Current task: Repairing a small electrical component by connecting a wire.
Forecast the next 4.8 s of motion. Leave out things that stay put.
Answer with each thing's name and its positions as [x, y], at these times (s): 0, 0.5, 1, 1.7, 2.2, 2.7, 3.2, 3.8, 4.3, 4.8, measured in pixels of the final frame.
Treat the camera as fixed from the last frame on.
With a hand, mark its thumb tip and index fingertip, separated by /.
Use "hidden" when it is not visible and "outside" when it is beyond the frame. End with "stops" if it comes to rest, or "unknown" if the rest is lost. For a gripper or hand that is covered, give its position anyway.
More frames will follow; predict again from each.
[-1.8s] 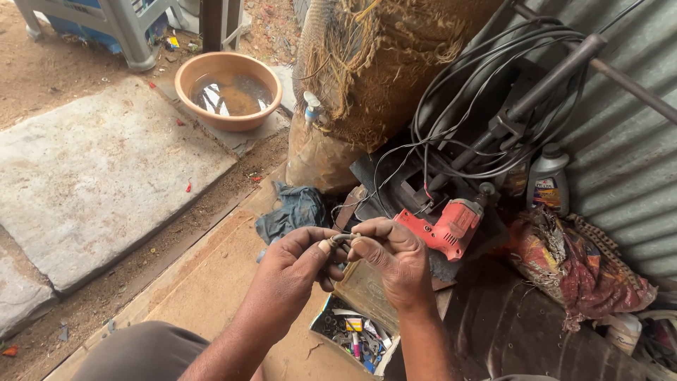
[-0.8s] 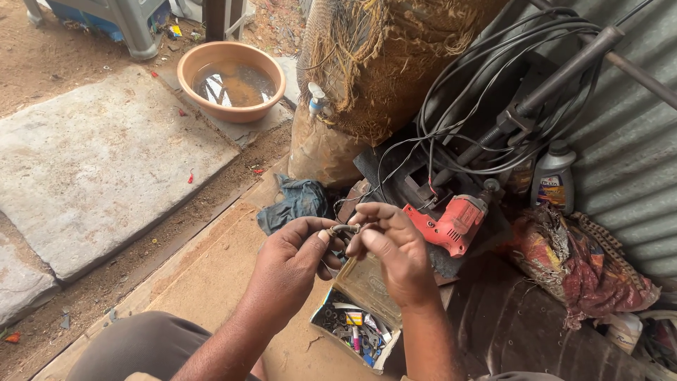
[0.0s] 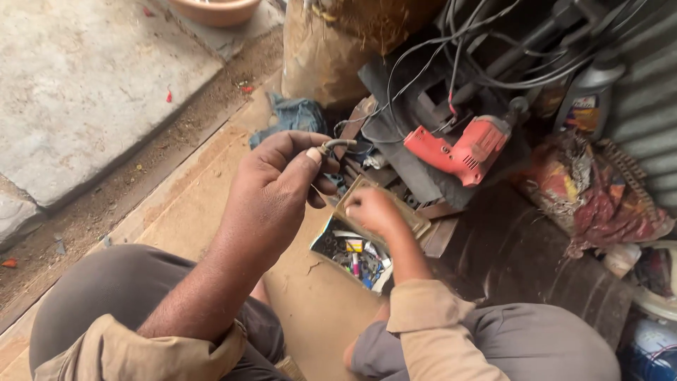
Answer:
right hand: [348, 211]/[347, 207] [347, 240]/[345, 239] [346, 241]/[343, 224] [352, 248]/[338, 240] [337, 241]/[330, 219] [342, 232]/[336, 224] [343, 242]/[334, 232] [342, 246]/[334, 233] [333, 239]/[326, 234] [339, 234]/[333, 229]

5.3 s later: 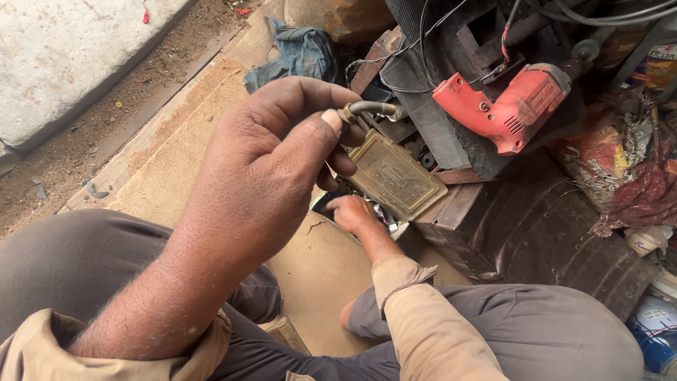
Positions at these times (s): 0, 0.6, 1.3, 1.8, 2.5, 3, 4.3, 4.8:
small bent metal connector with brass ends: [367, 107] [359, 108] [358, 110] [353, 111] [349, 109] stops
left hand: [330, 117]/[356, 108] [327, 117]/[353, 110] [322, 118]/[349, 113] [319, 118]/[347, 113] [315, 118]/[343, 111] stops
right hand: [339, 209]/[328, 205] [344, 200]/[343, 177] [342, 204]/[340, 186] [341, 203]/[338, 196] [343, 205]/[341, 205] [347, 200]/[345, 192] [345, 205]/[346, 197] [342, 203]/[343, 191]

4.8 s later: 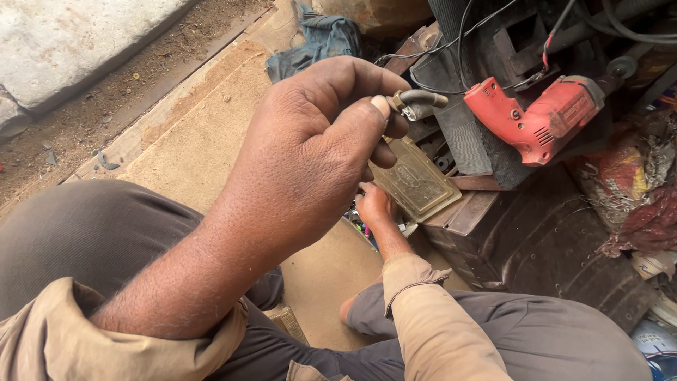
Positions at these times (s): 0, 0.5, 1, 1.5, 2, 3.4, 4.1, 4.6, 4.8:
small bent metal connector with brass ends: [416, 96] [432, 98] [420, 93] [420, 98] [428, 95] [417, 96] [439, 88] [456, 129] [454, 133]
left hand: [379, 103]/[406, 96] [392, 103]/[420, 97] [380, 101]/[408, 92] [383, 101]/[409, 91] [393, 101]/[418, 95] [382, 102]/[407, 95] [404, 94]/[421, 85] [424, 127]/[446, 130] [421, 134]/[439, 138]
right hand: [356, 196]/[357, 184] [361, 202]/[363, 199] [368, 195]/[368, 191] [355, 213]/[344, 203] [353, 209]/[340, 201] [343, 211]/[345, 204] [363, 168]/[354, 163] [492, 151]/[484, 124] [493, 153]/[485, 127]

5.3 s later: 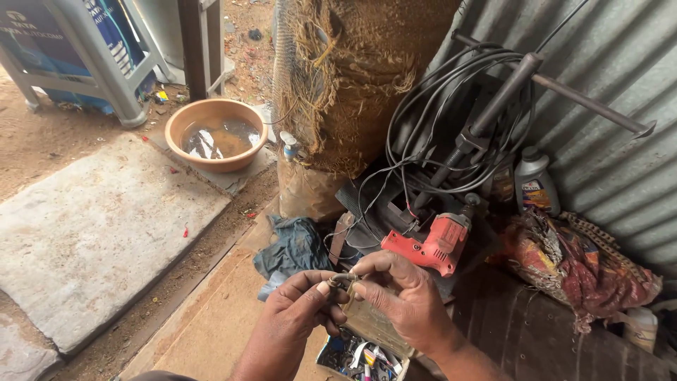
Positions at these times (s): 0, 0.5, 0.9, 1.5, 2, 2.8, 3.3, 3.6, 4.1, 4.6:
small bent metal connector with brass ends: [342, 280] [344, 280] [348, 282] [347, 285] [344, 282] [345, 293] [348, 295] [347, 293] [345, 292] [346, 287]
left hand: [323, 286]/[337, 283] [326, 288]/[339, 285] [328, 287]/[341, 284] [334, 289]/[343, 285] [328, 286]/[338, 283] [340, 296]/[340, 290] [340, 291]/[341, 293] [339, 291]/[340, 292] [335, 291]/[338, 292] [343, 296]/[343, 279]
right hand: [359, 289]/[357, 275] [360, 285]/[359, 276] [359, 290]/[357, 278] [365, 279]/[356, 278] [366, 292]/[363, 279] [351, 301]/[348, 299] [355, 298]/[353, 292] [356, 296]/[354, 288] [356, 296]/[350, 287] [359, 293]/[349, 285]

